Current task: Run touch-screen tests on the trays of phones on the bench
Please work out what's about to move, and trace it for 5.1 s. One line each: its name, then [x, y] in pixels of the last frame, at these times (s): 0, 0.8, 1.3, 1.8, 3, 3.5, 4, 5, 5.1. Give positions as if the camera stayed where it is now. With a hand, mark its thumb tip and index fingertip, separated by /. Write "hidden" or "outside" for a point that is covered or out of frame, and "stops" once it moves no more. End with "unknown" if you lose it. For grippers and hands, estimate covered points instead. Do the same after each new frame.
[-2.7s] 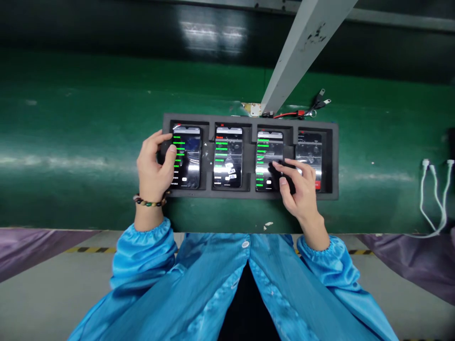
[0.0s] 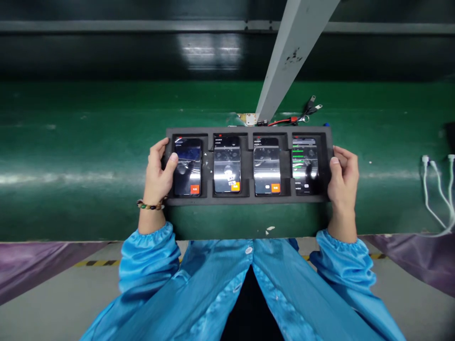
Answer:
right hand: [333, 160]/[335, 149] [335, 161]/[337, 149] [323, 166]/[312, 158] [319, 186]/[307, 180] [234, 195]/[223, 189] [238, 194]/[225, 187] [338, 167]/[339, 153] stops

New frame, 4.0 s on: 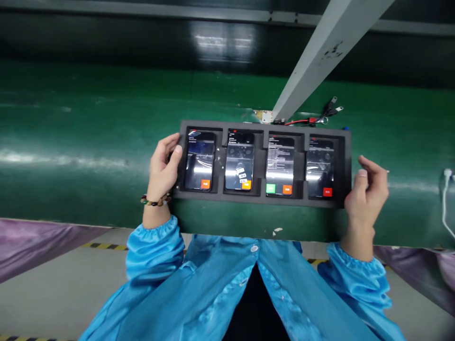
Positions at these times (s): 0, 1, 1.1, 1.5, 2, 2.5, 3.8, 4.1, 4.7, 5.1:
left hand: [183, 148]/[180, 134] [189, 149]/[185, 137] [189, 149]/[185, 137] [189, 149]/[184, 137] [188, 150]/[184, 136] [187, 150]/[184, 136] [188, 150]/[186, 139] [188, 151]/[186, 139] [184, 155]/[183, 140] [185, 158]/[184, 140]
right hand: [356, 173]/[358, 158] [353, 172]/[355, 159] [354, 172]/[355, 159] [356, 172]/[355, 159] [351, 177]/[334, 168] [344, 187]/[330, 178] [256, 191]/[244, 181] [244, 194]/[230, 186] [245, 194]/[230, 185] [244, 196]/[230, 190]

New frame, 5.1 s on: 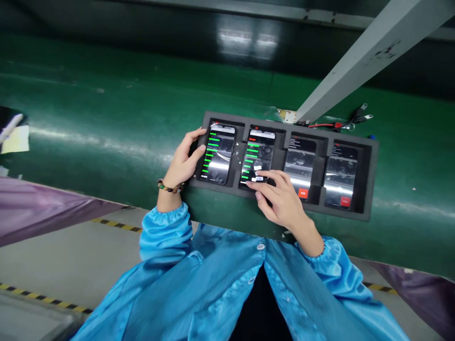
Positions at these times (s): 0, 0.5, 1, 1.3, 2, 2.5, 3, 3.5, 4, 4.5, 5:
left hand: [205, 148]/[205, 131] [211, 175]/[207, 132] [210, 154]/[204, 129] [207, 145]/[209, 132] [216, 147]/[220, 137] [222, 151]/[224, 146] [244, 169]/[251, 162] [244, 167]/[250, 161] [216, 148]/[216, 135] [215, 142]/[207, 126] [215, 143]/[209, 127]
right hand: [259, 192]/[246, 185] [266, 187]/[255, 176] [385, 182]/[388, 169] [374, 187]/[372, 171] [367, 186]/[361, 170] [315, 183]/[306, 171] [340, 186]/[331, 172] [312, 176]/[305, 161] [374, 184]/[372, 168] [384, 182]/[382, 169] [348, 209]/[335, 198]

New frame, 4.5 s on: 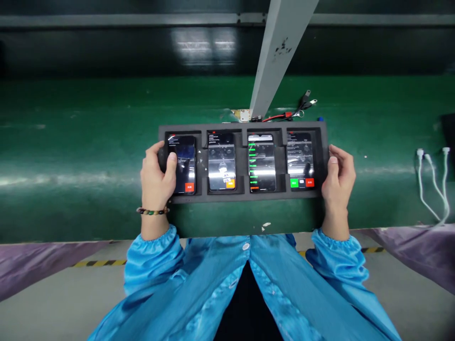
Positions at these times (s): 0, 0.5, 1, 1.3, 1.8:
left hand: [174, 156]/[164, 142] [175, 157]/[166, 142] [174, 157]/[166, 144] [172, 159]/[169, 147] outside
right hand: [334, 159]/[332, 147] [311, 190]/[299, 183] [300, 176]/[292, 166] [322, 168]/[310, 160] [301, 174]/[292, 166]

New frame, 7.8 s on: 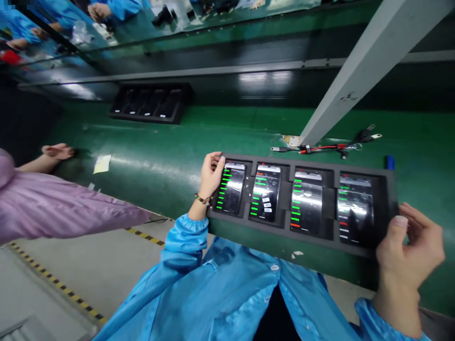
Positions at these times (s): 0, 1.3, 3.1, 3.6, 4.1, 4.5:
grey foam tray of four lit phones: [287, 200] [277, 187] stops
black foam tray of four dim phones: [151, 102] [153, 100] hidden [212, 90] [208, 91] [204, 100]
left hand: [224, 158]/[220, 155] [191, 112]/[185, 111] unknown
right hand: [399, 220]/[401, 205] [410, 223]/[405, 212] [409, 218]/[401, 209] [411, 219]/[402, 210] [414, 217]/[401, 210] [405, 211]/[389, 199]

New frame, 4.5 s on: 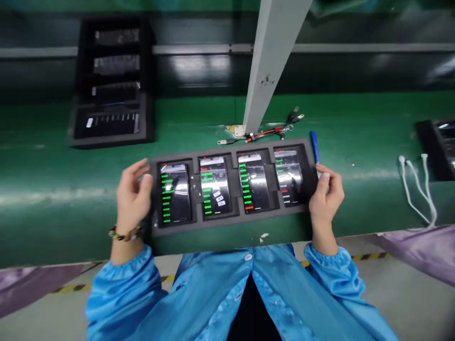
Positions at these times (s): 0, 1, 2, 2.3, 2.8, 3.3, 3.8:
left hand: [150, 175]/[144, 160] [176, 197]/[183, 189] [150, 194]/[162, 178] [148, 199]/[167, 190] [154, 196]/[159, 180] [155, 195]/[150, 177] [168, 205]/[150, 177]
right hand: [328, 176]/[317, 169] [267, 192]/[258, 183] [268, 191]/[261, 179] [273, 191]/[265, 181] [302, 186]/[293, 176] [302, 189]/[292, 185] [313, 176]/[312, 165]

